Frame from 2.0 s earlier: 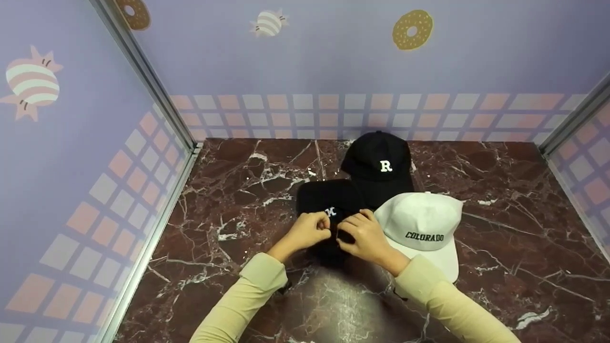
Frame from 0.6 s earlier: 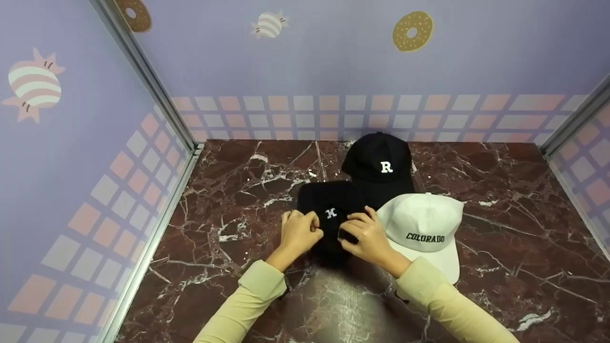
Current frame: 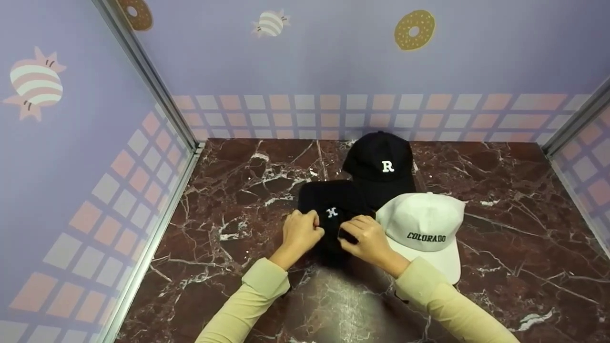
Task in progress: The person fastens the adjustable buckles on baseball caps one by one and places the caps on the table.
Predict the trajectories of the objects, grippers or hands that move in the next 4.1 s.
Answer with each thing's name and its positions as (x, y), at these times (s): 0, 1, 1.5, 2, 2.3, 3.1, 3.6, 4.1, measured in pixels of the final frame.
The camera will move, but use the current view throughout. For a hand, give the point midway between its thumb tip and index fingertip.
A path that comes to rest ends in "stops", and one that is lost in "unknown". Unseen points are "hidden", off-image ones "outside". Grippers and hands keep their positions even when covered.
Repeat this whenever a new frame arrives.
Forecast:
black baseball cap with X logo: (332, 219) (332, 219) (333, 219) (333, 220) (332, 220) (335, 227) (339, 236) (340, 236)
left hand: (313, 224) (333, 227) (327, 227) (321, 226) (317, 227) (306, 232) (298, 226) (298, 206)
right hand: (338, 227) (338, 227) (339, 226) (339, 227) (344, 224) (368, 225) (369, 220) (366, 209)

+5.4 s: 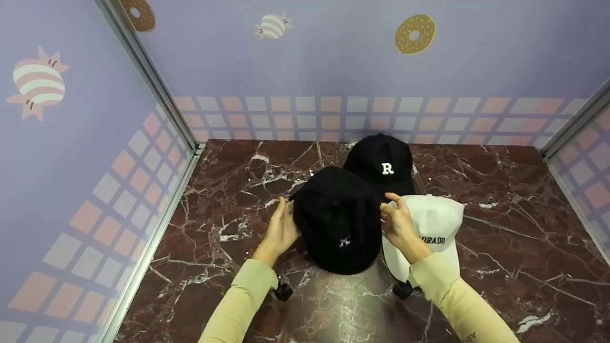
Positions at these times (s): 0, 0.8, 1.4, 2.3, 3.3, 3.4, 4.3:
black baseball cap with X logo: (338, 221) (336, 235) (338, 235) (336, 249) (334, 255) stops
left hand: (293, 195) (302, 218) (302, 207) (312, 215) (309, 215) (309, 214) (326, 215)
right hand: (379, 197) (368, 212) (367, 200) (353, 216) (358, 219) (358, 218) (347, 215)

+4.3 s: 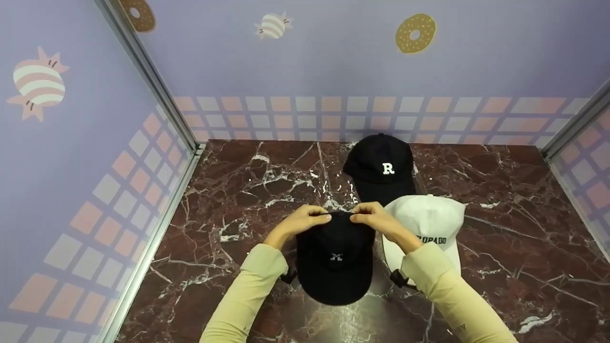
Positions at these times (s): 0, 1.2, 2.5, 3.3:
left hand: (326, 215) (305, 219) (301, 206) (299, 221)
right hand: (347, 215) (361, 216) (362, 200) (363, 216)

